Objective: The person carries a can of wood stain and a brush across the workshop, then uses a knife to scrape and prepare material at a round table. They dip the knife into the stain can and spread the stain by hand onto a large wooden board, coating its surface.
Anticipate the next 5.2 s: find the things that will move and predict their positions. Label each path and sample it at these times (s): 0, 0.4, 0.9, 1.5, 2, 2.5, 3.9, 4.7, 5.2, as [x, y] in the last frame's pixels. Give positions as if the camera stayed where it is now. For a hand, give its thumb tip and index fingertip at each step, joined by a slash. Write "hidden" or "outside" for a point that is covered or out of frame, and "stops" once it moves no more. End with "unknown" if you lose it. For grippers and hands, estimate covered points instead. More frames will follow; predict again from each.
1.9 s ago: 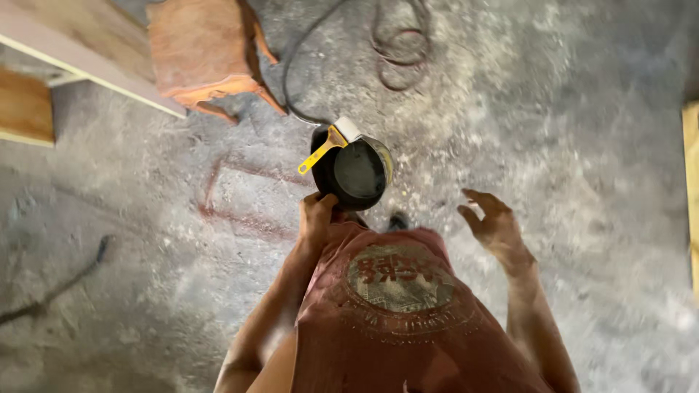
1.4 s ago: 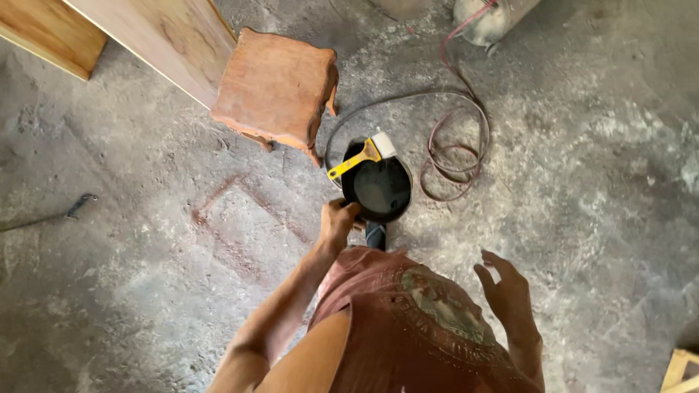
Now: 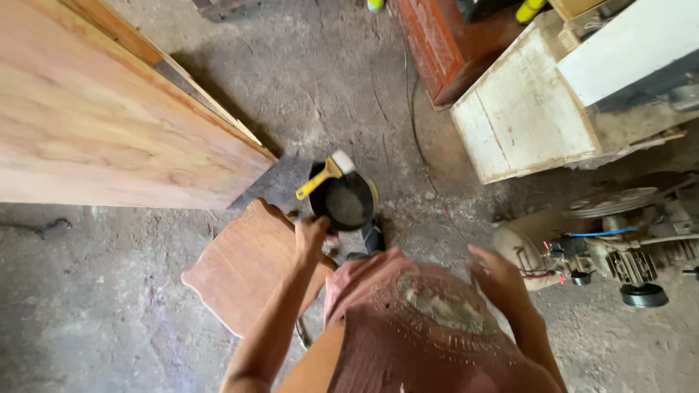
open green and yellow stain can: [344, 199] [329, 106] [288, 26] outside outside outside hidden hidden hidden
yellow-handled paintbrush: [327, 174] [309, 81] [263, 4] outside outside outside hidden hidden hidden
left hand: [326, 217]/[333, 220] [314, 131]/[320, 134] [278, 54]/[285, 56] outside outside outside outside outside outside
right hand: [470, 259]/[474, 245] [453, 160]/[458, 150] [391, 29]/[389, 18] outside outside outside outside outside outside

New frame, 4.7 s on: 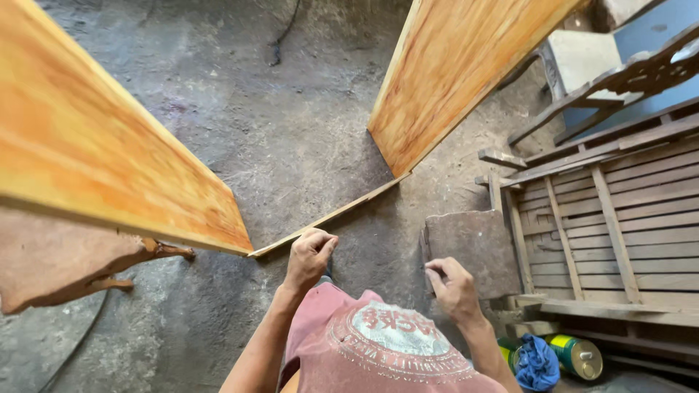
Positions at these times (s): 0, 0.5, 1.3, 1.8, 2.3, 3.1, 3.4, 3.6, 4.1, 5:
left hand: [334, 241]/[332, 237] [357, 170]/[360, 148] [516, 29]/outside [532, 5]/outside [484, 29]/outside outside outside outside outside outside
right hand: [427, 272]/[429, 269] [423, 195]/[424, 191] [475, 140]/[481, 138] [467, 114]/[475, 112] [473, 127]/[479, 124] [392, 33]/[398, 40] [351, 20]/[355, 22] outside outside outside

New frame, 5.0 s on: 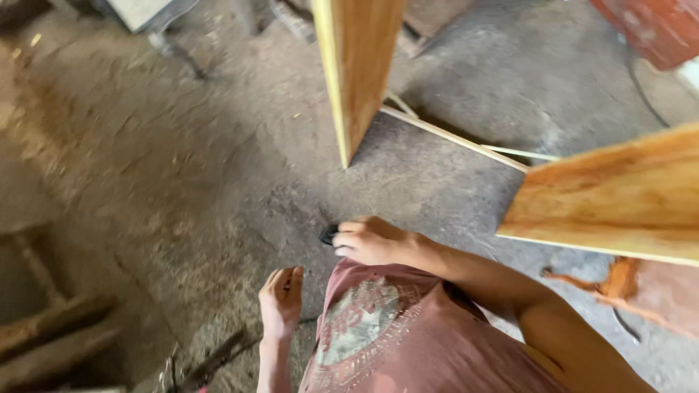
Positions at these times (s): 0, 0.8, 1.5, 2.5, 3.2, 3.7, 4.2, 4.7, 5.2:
small yellow tin with metal lid: hidden hidden hidden outside outside outside [559, 15] [479, 174] [478, 325]
left hand: [295, 271]/[296, 271] [469, 95]/[465, 92] outside outside outside outside [552, 3]/[554, 30] [473, 159]/[472, 203] [465, 311]/[481, 358]
right hand: [341, 252]/[341, 248] [548, 126]/[549, 124] [587, 2]/[587, 5] outside outside outside [561, 0]/[519, 21] [418, 149]/[400, 160] [368, 274]/[356, 288]

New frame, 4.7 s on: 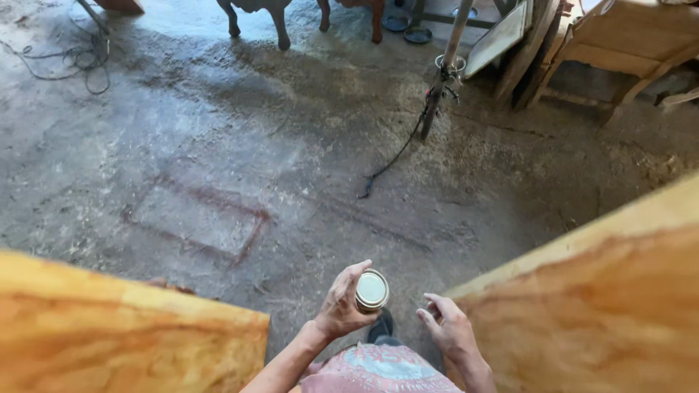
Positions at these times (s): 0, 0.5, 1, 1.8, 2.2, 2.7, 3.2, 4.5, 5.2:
small yellow tin with metal lid: [370, 290] [302, 206] [307, 89] outside outside outside outside outside outside
left hand: [379, 310]/[366, 260] [313, 211]/[293, 186] [314, 95]/[306, 76] outside outside outside outside outside outside
right hand: [419, 313]/[427, 294] [395, 195]/[396, 183] [393, 100]/[398, 94] outside outside outside outside outside outside

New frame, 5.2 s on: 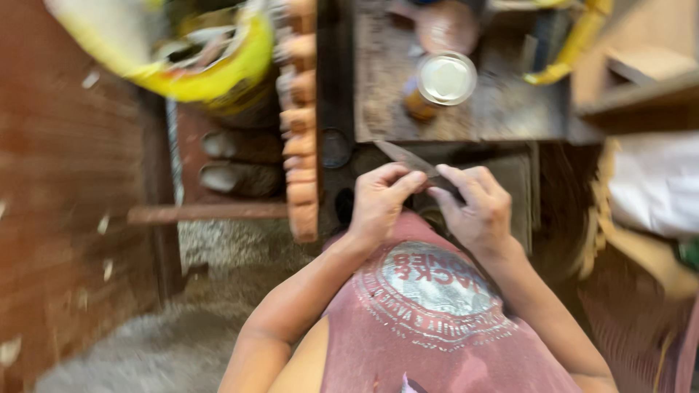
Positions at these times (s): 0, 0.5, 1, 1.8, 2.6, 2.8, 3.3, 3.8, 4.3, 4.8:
dark-handled knife: [416, 166] [483, 238] [499, 274] outside outside outside outside outside outside outside
left hand: [420, 176]/[424, 178] [466, 260]/[471, 258] [469, 271]/[471, 272] [432, 378]/[423, 372] outside outside outside outside outside outside
right hand: [434, 189]/[442, 168] [479, 277]/[483, 271] [483, 370]/[483, 371] outside outside outside outside outside outside outside

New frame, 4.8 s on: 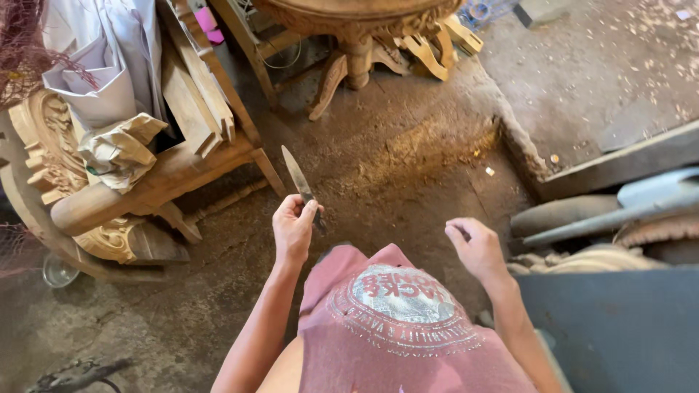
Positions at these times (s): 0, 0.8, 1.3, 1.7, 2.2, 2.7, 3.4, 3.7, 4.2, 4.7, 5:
dark-handled knife: [300, 183] [390, 52] outside [393, 20] [403, 2] [405, 9] outside outside outside stops
dark-handled scraper: hidden outside outside [426, 2] outside outside outside outside outside outside outside
left hand: [314, 200]/[314, 202] [391, 78]/[388, 78] outside/[424, 0] [409, 35]/[406, 40] [421, 16]/[389, 5] [442, 37]/[421, 22] [450, 30]/[426, 8] [450, 28]/[427, 9] [450, 31]/[428, 16] [448, 25]/[429, 9] [442, 36]/[428, 13]
right hand: [449, 229]/[451, 223] [444, 6]/outside outside [446, 16]/[433, 4] outside [419, 1]/outside outside outside outside outside [432, 4]/[432, 5]

